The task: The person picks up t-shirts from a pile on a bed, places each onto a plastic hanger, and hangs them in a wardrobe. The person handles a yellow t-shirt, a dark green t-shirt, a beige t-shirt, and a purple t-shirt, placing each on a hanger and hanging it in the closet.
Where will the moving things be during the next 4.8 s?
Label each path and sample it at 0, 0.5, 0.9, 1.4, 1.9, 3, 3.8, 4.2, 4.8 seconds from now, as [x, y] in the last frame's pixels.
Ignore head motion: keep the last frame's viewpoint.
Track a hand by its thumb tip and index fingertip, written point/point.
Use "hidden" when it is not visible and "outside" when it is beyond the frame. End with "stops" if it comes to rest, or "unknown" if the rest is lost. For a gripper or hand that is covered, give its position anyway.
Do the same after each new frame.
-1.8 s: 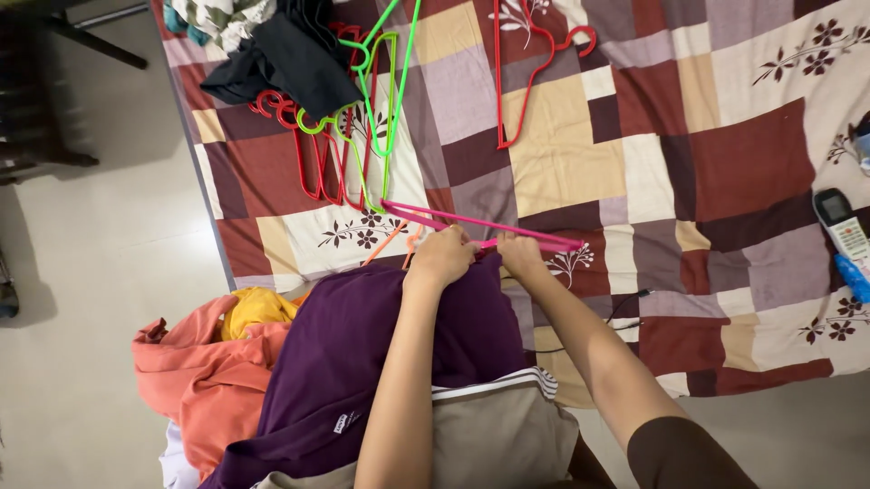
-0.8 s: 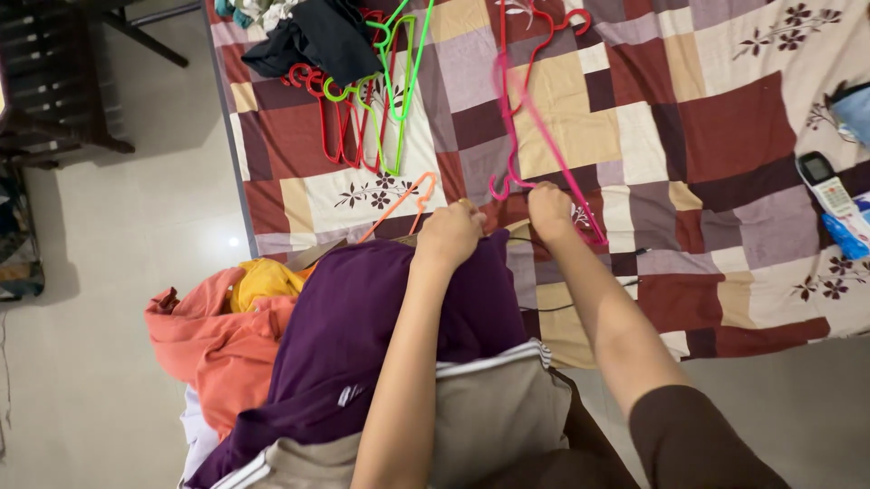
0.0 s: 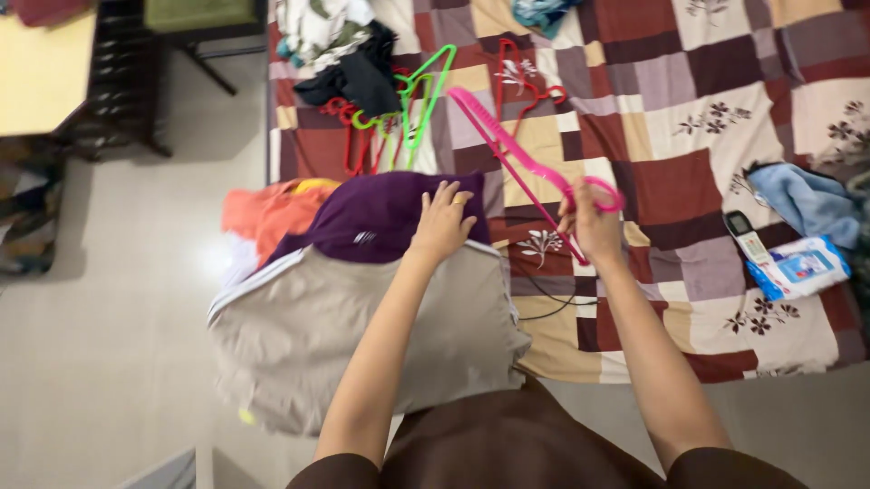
pink plastic hanger: [533, 174] [453, 220] [437, 268] [426, 226] [225, 267] [366, 315] [369, 345] [290, 416] outside
beige Chicago t-shirt: [367, 333] [358, 340] [355, 341] [348, 349] [348, 381] [354, 395] [361, 421] [366, 488] outside
left hand: [471, 220]/[467, 195] [345, 270]/[330, 259] [294, 264]/[288, 262] [292, 311]/[284, 273] [288, 381]/[265, 338] [225, 383]/[211, 342] [221, 389]/[221, 376] [228, 473]/[221, 472] outside
right hand: [583, 179]/[565, 206] [541, 198]/[515, 243] [514, 247]/[492, 291] [541, 216]/[507, 267] [300, 205]/[328, 255] [395, 288]/[433, 301] [387, 335]/[428, 327] [278, 430]/[335, 397] outside

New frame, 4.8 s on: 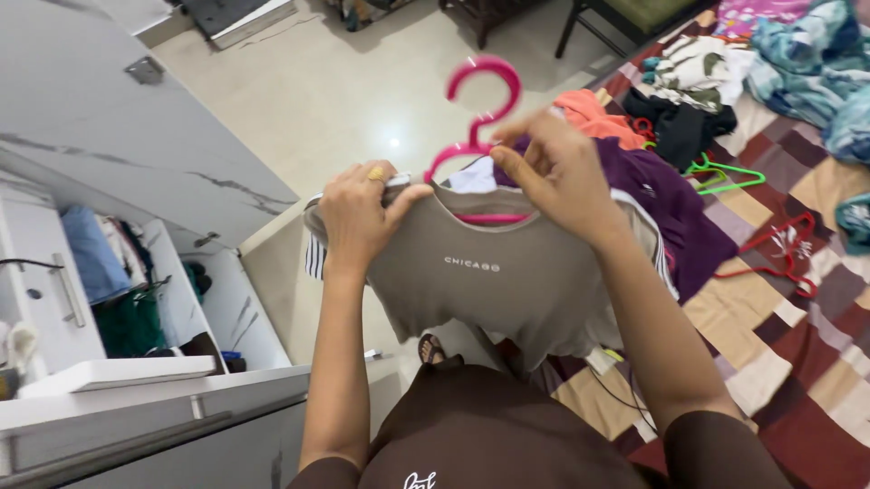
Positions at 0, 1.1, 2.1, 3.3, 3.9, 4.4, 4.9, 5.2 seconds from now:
pink plastic hanger: [473, 170] [246, 35] [157, 34] outside hidden hidden hidden hidden
beige Chicago t-shirt: [483, 283] [337, 160] [285, 150] [111, 43] outside hidden hidden hidden
left hand: [430, 186]/[390, 182] [233, 73]/[213, 107] [149, 62]/[123, 97] outside unknown
right hand: [493, 153]/[500, 137] [287, 27]/outside outside outside unknown

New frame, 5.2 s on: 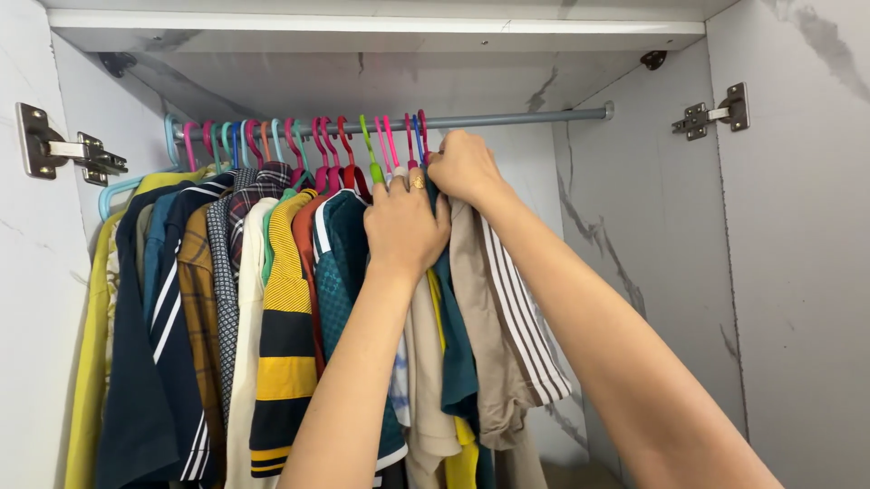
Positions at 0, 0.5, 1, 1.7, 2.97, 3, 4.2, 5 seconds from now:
pink plastic hanger: [426, 149] [459, 155] [459, 155] [459, 155] hidden hidden hidden hidden
left hand: [442, 199]/[417, 172] [447, 193]/[419, 162] [455, 196]/[422, 154] [561, 278]/[550, 284] unknown
right hand: [431, 159]/[444, 164] [436, 141]/[434, 157] [456, 167]/[455, 171] [576, 287]/[568, 301] unknown

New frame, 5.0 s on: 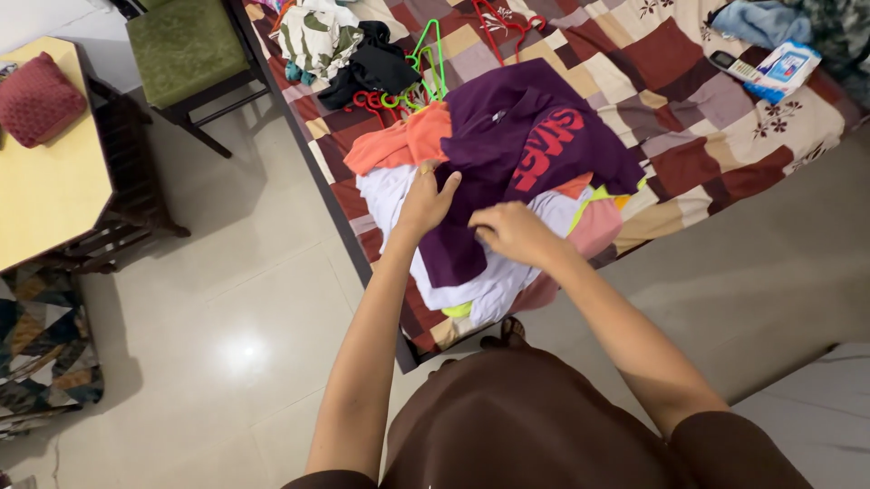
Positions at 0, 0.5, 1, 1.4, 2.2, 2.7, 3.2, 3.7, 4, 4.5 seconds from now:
purple Levi's t-shirt: [523, 149] [524, 133] [531, 129] [563, 136] [827, 130] [742, 162] [656, 217] [537, 170] [497, 190] [518, 190]
left hand: [456, 174]/[436, 162] [495, 145]/[482, 139] [631, 186]/[611, 177] [579, 209]/[554, 130] [842, 205]/[826, 196] [724, 198]/[675, 183] [626, 292]/[612, 300] [429, 131]/[418, 103] [487, 140]/[455, 120] [488, 105]/[445, 94]
right hand: [479, 235]/[475, 227] [531, 171]/[525, 162] [571, 127]/[567, 119] [660, 112]/[673, 102] outside [864, 53]/outside [859, 82]/[856, 53] [585, 31]/outside [514, 133]/[511, 96] [500, 110]/[507, 74]

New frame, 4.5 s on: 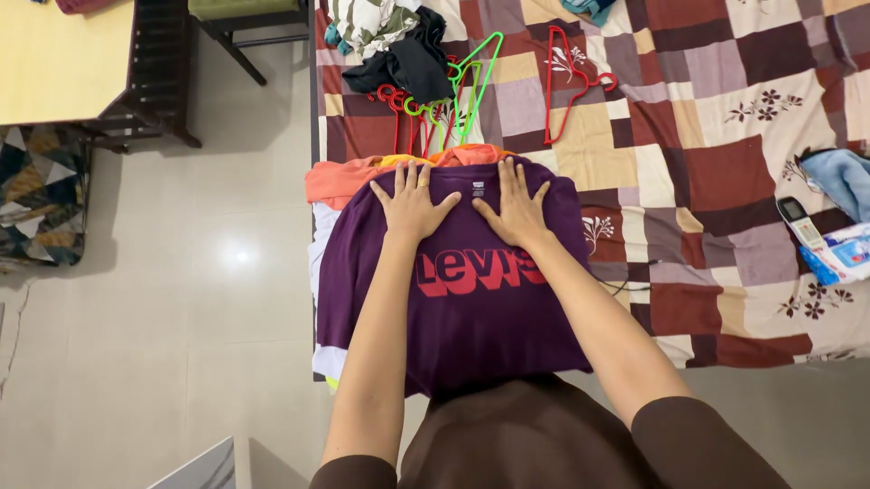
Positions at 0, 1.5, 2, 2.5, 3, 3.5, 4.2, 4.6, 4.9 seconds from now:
purple Levi's t-shirt: [462, 278] [462, 278] [462, 278] [462, 278] [462, 278] [462, 278] [462, 278] [445, 262] [432, 287]
bright green plastic hanger: [473, 79] [473, 79] [481, 73] [489, 43] [518, 18] [517, 305] [477, 337] [469, 336] [467, 342]
left hand: [458, 196]/[422, 162] [455, 145]/[446, 129] [458, 138]/[447, 127] [485, 94]/[493, 117] [475, 116]/[483, 101] [430, 276]/[435, 265] [376, 330]/[350, 322] [355, 333]/[354, 331] [367, 378]/[367, 357]
right hand: [475, 202]/[504, 162] [482, 156]/[484, 145] [489, 123]/[479, 125] [497, 101]/[485, 100] [502, 144]/[521, 105] [535, 231]/[560, 188] [480, 324]/[468, 312] [464, 353]/[459, 320] [460, 365]/[455, 320]

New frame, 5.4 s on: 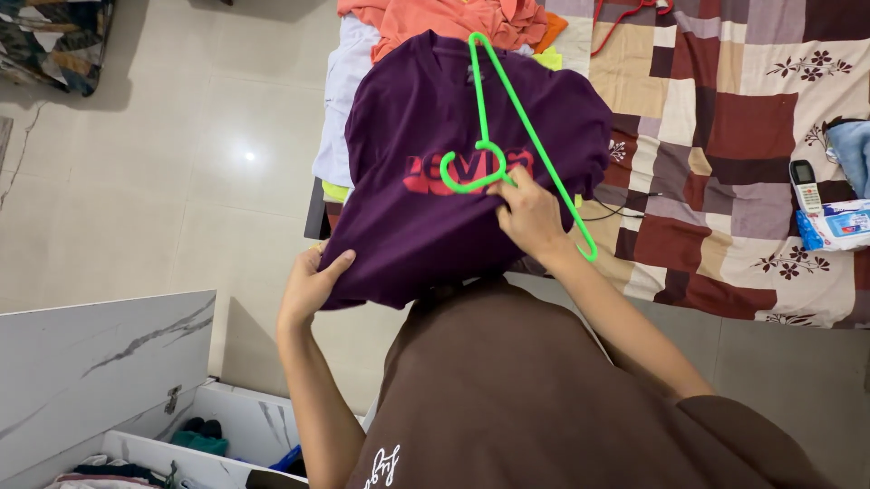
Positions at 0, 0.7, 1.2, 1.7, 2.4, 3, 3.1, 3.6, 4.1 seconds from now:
purple Levi's t-shirt: [462, 183] [469, 178] [468, 183] [476, 185] [469, 199] [469, 202] [473, 201] [478, 218] [452, 250]
bright green plastic hanger: [514, 147] [520, 121] [517, 138] [553, 45] [429, 108] [482, 133] [485, 135] [452, 145] [431, 168]
left hand: [351, 254]/[354, 247] [420, 157]/[413, 130] [426, 115]/[401, 87] [397, 141]/[401, 120] [372, 170]/[370, 143] [360, 176]/[369, 149] [361, 180]/[373, 153] [414, 160]/[409, 130] [375, 193]/[352, 202]
right hand: [502, 207]/[493, 195] [541, 160]/[552, 146] [554, 147]/[552, 143] [603, 47]/[589, 48] [456, 82]/[453, 86] [517, 114]/[514, 107] [517, 118]/[516, 111] [452, 135]/[454, 133] [428, 150]/[431, 129]

